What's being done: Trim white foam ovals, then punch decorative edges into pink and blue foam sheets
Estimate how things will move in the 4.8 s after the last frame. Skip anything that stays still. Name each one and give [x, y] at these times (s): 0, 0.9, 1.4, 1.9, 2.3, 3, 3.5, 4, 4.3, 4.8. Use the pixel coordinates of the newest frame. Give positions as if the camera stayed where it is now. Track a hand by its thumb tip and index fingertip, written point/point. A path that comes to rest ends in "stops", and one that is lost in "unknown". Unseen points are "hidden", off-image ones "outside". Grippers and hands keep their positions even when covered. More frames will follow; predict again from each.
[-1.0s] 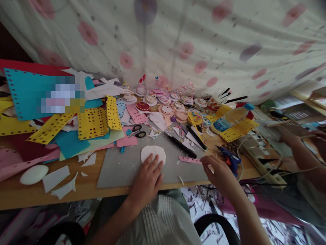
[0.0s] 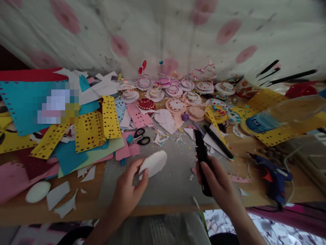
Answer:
white foam oval: [153, 164] [153, 171] [155, 170] [156, 171] [157, 171] [157, 170] [159, 171] [150, 171] [158, 194] [154, 183]
black utility knife: [203, 161] [183, 178] [185, 184] [186, 183] [186, 182] [187, 181] [186, 173] [198, 168] [179, 159] [191, 153]
left hand: [146, 170]/[146, 162] [149, 178]/[155, 164] [146, 182]/[156, 166] [147, 183]/[157, 167] [147, 182]/[157, 166] [148, 181]/[158, 165] [147, 181]/[157, 166] [146, 175]/[150, 170] [152, 188]/[155, 186] [148, 182]/[150, 176]
right hand: [202, 163]/[198, 164] [185, 188]/[177, 164] [196, 197]/[181, 175] [198, 196]/[183, 174] [199, 192]/[183, 172] [198, 189]/[182, 168] [196, 185]/[182, 164] [192, 176]/[190, 158] [167, 169]/[169, 162] [181, 156]/[182, 153]

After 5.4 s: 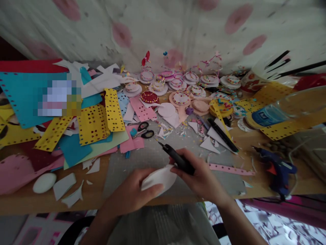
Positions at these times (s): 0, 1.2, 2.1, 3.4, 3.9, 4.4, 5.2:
white foam oval: [159, 180] [157, 163] [159, 163] [161, 167] [161, 167] stops
black utility knife: [179, 160] [180, 183] [180, 180] [185, 179] [186, 177] [188, 177] [191, 178]
left hand: [159, 184]/[162, 172] [157, 167]/[161, 153] [157, 170]/[164, 154] [159, 171]/[165, 154] stops
right hand: [173, 168]/[170, 161] [178, 189]/[179, 179] [179, 186]/[181, 177] [183, 184]/[185, 179] [184, 184]/[186, 179] [185, 182]/[188, 179] [187, 183]/[190, 179]

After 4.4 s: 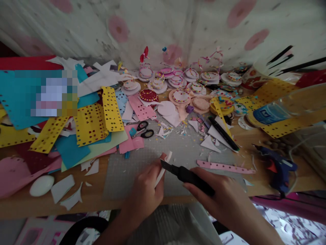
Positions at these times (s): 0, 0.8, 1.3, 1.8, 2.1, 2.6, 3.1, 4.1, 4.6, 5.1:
white foam oval: [162, 169] [163, 168] [164, 169] [163, 169] [165, 168] [168, 169] [159, 170] [161, 169] [159, 156] [161, 157]
black utility knife: [189, 177] [192, 178] [188, 172] [187, 171] [192, 174] [190, 156] [193, 154] [192, 155] [181, 173] [182, 176]
left hand: [160, 172]/[168, 157] [159, 174]/[167, 156] [160, 173]/[168, 158] [160, 172]/[166, 158] [160, 173]/[166, 155] [162, 175]/[170, 156] [155, 160]/[152, 160] [162, 168]/[165, 171] [153, 167]/[157, 167] [156, 169]/[159, 166]
right hand: [186, 183]/[188, 179] [188, 184]/[191, 179] [185, 179]/[188, 174] [185, 176]/[188, 173] [189, 180]/[194, 179] [185, 161]/[192, 164] [183, 162]/[186, 165] [181, 157]/[181, 155] [181, 180]/[178, 167] [184, 181]/[182, 167]

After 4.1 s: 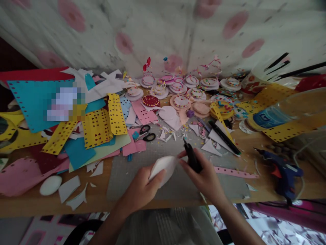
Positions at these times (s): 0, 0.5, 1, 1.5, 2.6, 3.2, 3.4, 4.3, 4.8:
white foam oval: [162, 171] [161, 158] [163, 160] [164, 158] [163, 164] [164, 164] [163, 164] [162, 169] [165, 169]
black utility knife: [193, 157] [182, 175] [183, 177] [185, 174] [186, 174] [186, 171] [191, 175] [188, 169] [193, 160]
left hand: [163, 170]/[166, 173] [155, 169]/[159, 170] [157, 171]/[161, 169] [158, 170]/[161, 169] [159, 171]/[163, 168] [159, 170]/[162, 167] [158, 169]/[161, 166] [159, 171]/[164, 164] [160, 173]/[165, 163]
right hand: [181, 160]/[182, 158] [182, 182]/[178, 169] [184, 183]/[183, 169] [185, 179]/[184, 167] [185, 179]/[183, 168] [186, 176]/[184, 167] [191, 180]/[188, 168] [186, 174]/[186, 171] [190, 166]/[194, 164]

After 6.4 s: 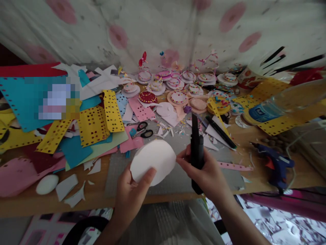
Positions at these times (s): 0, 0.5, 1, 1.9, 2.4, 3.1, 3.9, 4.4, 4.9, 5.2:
white foam oval: [153, 163] [152, 161] [153, 163] [159, 158] [161, 157] [160, 159] [169, 169] [160, 168] [163, 168] [164, 167]
black utility knife: [197, 152] [200, 152] [196, 153] [211, 158] [209, 159] [209, 160] [180, 170] [184, 174] [189, 179] [189, 178]
left hand: [152, 165]/[146, 157] [150, 165]/[145, 157] [152, 166]/[146, 159] [162, 178]/[167, 158] [164, 171]/[162, 148] [162, 178]/[166, 158] [181, 191]/[175, 157] [160, 169]/[166, 155] [160, 171]/[167, 158] [161, 171]/[168, 157]
right hand: [176, 158]/[186, 155] [179, 156]/[190, 153] [177, 158]/[186, 155] [195, 161]/[204, 158] [194, 162]/[202, 162] [196, 158]/[200, 162] [179, 162]/[175, 174] unknown

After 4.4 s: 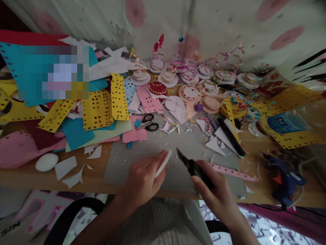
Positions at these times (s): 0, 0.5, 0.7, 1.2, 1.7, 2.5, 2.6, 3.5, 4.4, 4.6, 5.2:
white foam oval: [163, 164] [167, 164] [167, 164] [164, 167] [170, 168] [159, 177] [159, 176] [154, 165] [155, 165] [155, 166] [151, 162]
black utility knife: [188, 174] [192, 180] [193, 179] [204, 174] [193, 162] hidden hidden [195, 172] [196, 169] [195, 169] [206, 164]
left hand: [163, 165]/[172, 152] [163, 167]/[172, 155] [164, 167]/[173, 154] [161, 170]/[171, 155] [165, 170]/[174, 157] [163, 176]/[162, 169] [163, 174]/[164, 164] [166, 171]/[170, 166] [167, 171]/[171, 166] [168, 171]/[171, 166] [161, 165]/[166, 162]

